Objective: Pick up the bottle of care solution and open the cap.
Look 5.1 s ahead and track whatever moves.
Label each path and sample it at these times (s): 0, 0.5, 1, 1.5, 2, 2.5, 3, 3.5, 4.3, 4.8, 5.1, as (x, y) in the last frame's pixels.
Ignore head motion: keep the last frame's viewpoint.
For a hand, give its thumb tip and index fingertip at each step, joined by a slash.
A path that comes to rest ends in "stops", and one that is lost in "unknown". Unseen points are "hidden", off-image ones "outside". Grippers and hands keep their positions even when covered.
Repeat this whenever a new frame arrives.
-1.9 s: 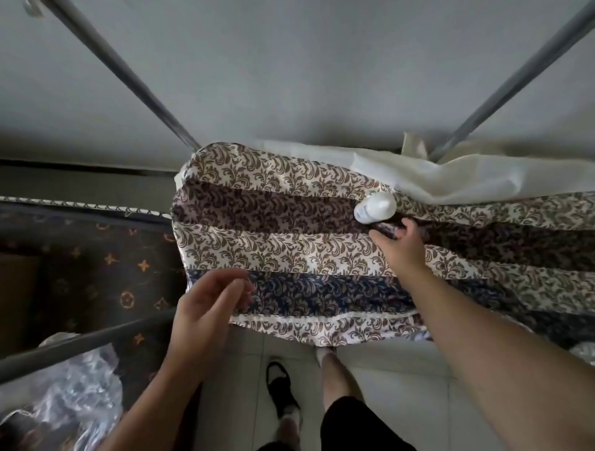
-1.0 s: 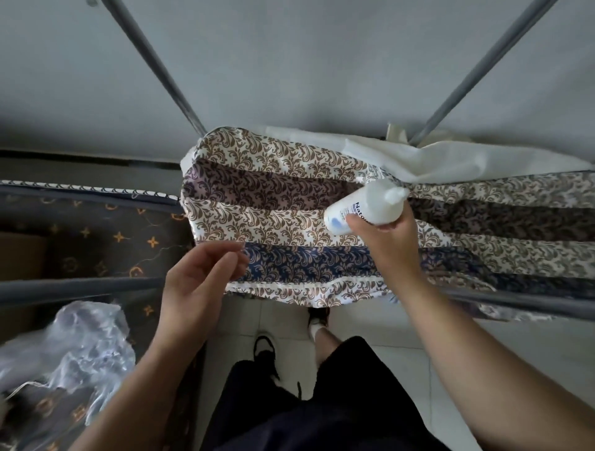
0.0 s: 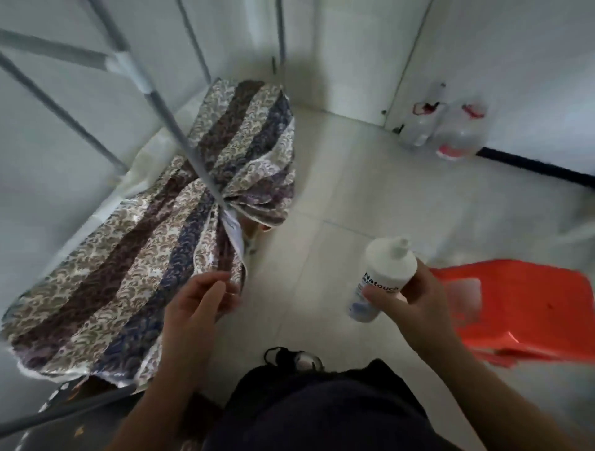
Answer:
white care solution bottle: (380, 280) outside outside outside outside outside outside outside outside outside outside
small white bottle cap: (400, 246) outside outside outside hidden outside outside hidden hidden outside outside
left hand: (219, 283)/(231, 277) (499, 338)/(533, 354) outside outside outside outside outside outside outside outside outside
right hand: (364, 292)/(378, 260) outside outside outside outside outside outside outside outside outside outside

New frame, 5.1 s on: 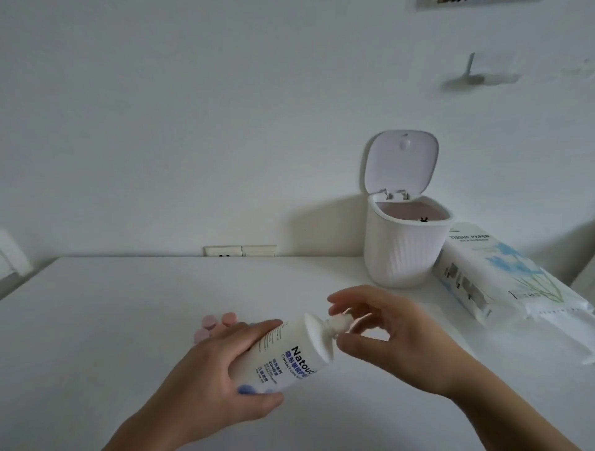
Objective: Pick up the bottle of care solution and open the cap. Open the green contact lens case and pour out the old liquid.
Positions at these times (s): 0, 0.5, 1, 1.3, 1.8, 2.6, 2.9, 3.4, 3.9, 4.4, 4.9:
white care solution bottle: (284, 357) (274, 293) (261, 253) stops
small white bottle cap: (341, 323) (355, 280) (346, 298) stops
white contact lens case base: (273, 343) (273, 343) (273, 343) (273, 343) (273, 343) (316, 336) (322, 345) stops
green lens case lid: (281, 337) (281, 337) (281, 337) (281, 337) (281, 337) (325, 331) (329, 339) stops
green lens case lid: (264, 338) (264, 338) (264, 338) (264, 338) (264, 338) (308, 332) (314, 342) stops
left hand: (280, 400)/(281, 318) (278, 332)/(273, 275) (271, 264)/(258, 245) (271, 265)/(254, 246) (257, 286)/(241, 255) (318, 342)/(312, 329) (323, 350)/(317, 337) (319, 351)/(316, 341) stops
right hand: (337, 335)/(329, 308) (347, 289)/(350, 276) (346, 300)/(343, 293) (347, 302)/(342, 297) (349, 298)/(345, 283) (323, 343)/(326, 326) (322, 348)/(330, 338) (328, 351)/(323, 343) (322, 346)/(324, 336) (332, 352)/(320, 340) (321, 351)/(321, 335)

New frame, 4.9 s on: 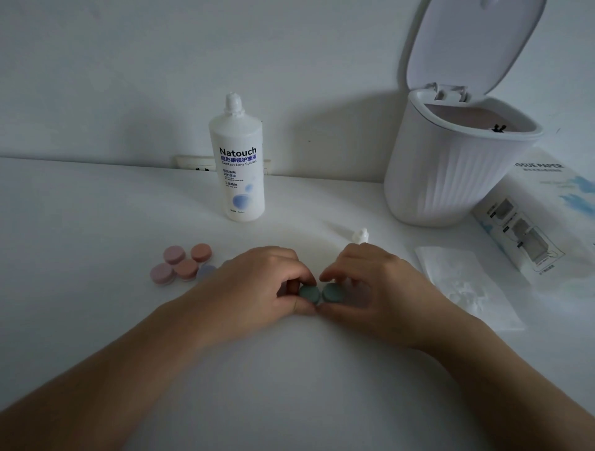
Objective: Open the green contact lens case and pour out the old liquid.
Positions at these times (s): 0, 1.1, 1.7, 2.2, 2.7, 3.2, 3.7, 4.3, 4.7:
green lens case lid: (333, 292) hidden (353, 258) stops
left hand: (320, 305)/(315, 289) (319, 308)/(315, 290) (316, 306)/(319, 286) (318, 300)/(315, 287) (301, 301)/(325, 265) (299, 305)/(325, 268) (315, 302)/(315, 261) (308, 303)/(331, 264) (321, 286)/(326, 266)
right hand: (320, 304)/(322, 283) (332, 298)/(332, 271) (325, 306)/(336, 292) (324, 304)/(337, 292) (323, 304)/(340, 293) (323, 304)/(340, 294) (323, 305)/(339, 293) stops

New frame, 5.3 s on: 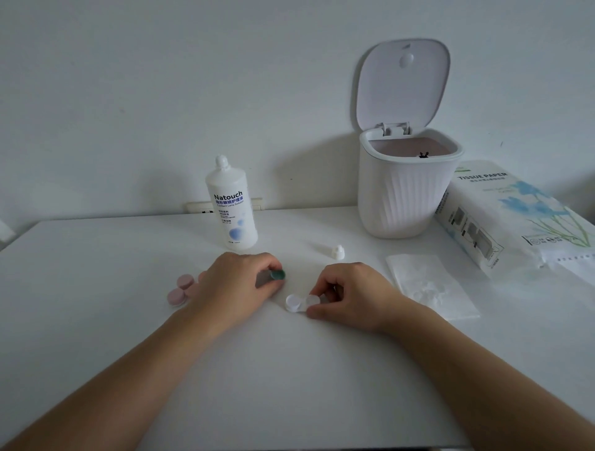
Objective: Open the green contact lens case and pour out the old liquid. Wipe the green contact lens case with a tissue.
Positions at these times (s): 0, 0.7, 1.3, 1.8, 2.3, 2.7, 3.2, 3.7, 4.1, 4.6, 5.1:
white contact lens case base: (302, 303) (302, 304) (302, 304) (302, 302) (307, 277) (319, 213) (370, 128) (386, 142) (398, 138) (400, 131) (328, 204)
white tissue sheet: (431, 285) (431, 285) (431, 285) (413, 282) (420, 257) (418, 258) (417, 258) (415, 257) (417, 256) stops
left hand: (283, 280)/(280, 262) (297, 314)/(296, 299) (296, 314)/(296, 304) (296, 309)/(296, 306) (301, 281)/(299, 280) (316, 216)/(315, 214) (364, 132)/(360, 131) (386, 136)/(394, 138) (393, 116)/(401, 135) (407, 127)/(401, 126) (324, 207)/(318, 205)
right hand: (307, 310)/(319, 302) (308, 311)/(313, 298) (409, 276)/(399, 263) (407, 274)/(405, 276) (422, 246)/(413, 252) (429, 247)/(416, 251) (428, 248)/(412, 252) (424, 245)/(411, 253) (425, 246)/(410, 250) (420, 248)/(415, 255) (429, 247)/(413, 253)

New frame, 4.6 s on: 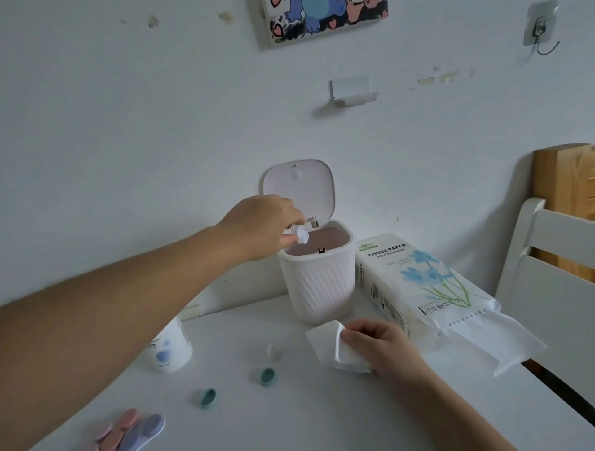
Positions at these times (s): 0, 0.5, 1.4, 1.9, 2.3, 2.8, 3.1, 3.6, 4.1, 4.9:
white contact lens case base: (298, 233) (232, 321) (221, 374) (222, 382) (223, 398) (223, 388) (217, 392) (221, 393) (218, 397) (200, 377)
white tissue sheet: (337, 347) (332, 349) (231, 377) (223, 408) (229, 416) (235, 417) (231, 418) (235, 412) (236, 412) (244, 358)
left hand: (301, 231)/(299, 229) (226, 326)/(225, 321) (221, 393)/(219, 366) (226, 394)/(225, 366) (237, 411)/(224, 389) (230, 394)/(224, 382) (227, 401)/(220, 384) (234, 404)/(218, 391) (229, 410)/(215, 394) (202, 374)/(209, 344)
right hand: (341, 334)/(337, 343) (344, 334)/(335, 341) (251, 352)/(251, 363) (235, 380)/(236, 384) (235, 383)/(241, 394) (234, 386)/(243, 397) (231, 386)/(239, 404) (233, 381)/(238, 397) (234, 381)/(238, 397) (250, 325)/(246, 335)

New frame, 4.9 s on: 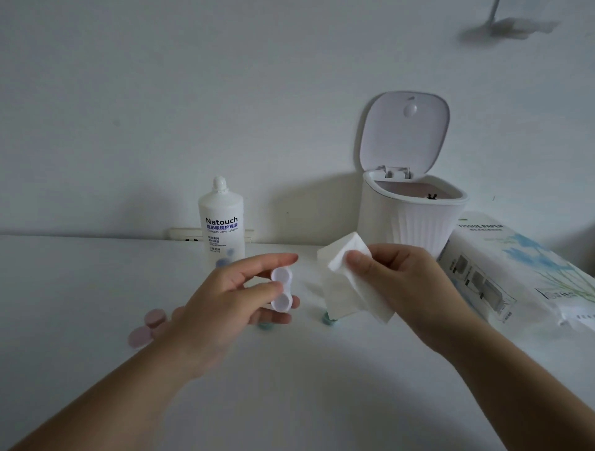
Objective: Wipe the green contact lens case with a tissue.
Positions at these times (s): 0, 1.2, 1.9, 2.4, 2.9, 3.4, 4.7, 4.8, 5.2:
white contact lens case base: (282, 289) (303, 297) (300, 297) (300, 297) (298, 293) (305, 303) (307, 298) (308, 297) (323, 298)
white tissue sheet: (351, 278) (317, 332) (328, 347) (329, 329) (388, 296) (399, 378) stops
left hand: (283, 287)/(297, 258) (306, 304)/(303, 289) (302, 305)/(302, 292) (309, 310)/(297, 294) (295, 294)/(287, 290) (302, 307)/(295, 296) (303, 300)/(300, 295) (305, 300)/(299, 296) (240, 249)/(230, 230)
right hand: (348, 250)/(339, 261) (317, 285)/(311, 311) (309, 294)/(312, 326) (324, 278)/(319, 285) (395, 266)/(388, 268) (363, 339)/(367, 294) (314, 312)/(309, 294) (318, 312)/(311, 296) (328, 308)/(326, 301)

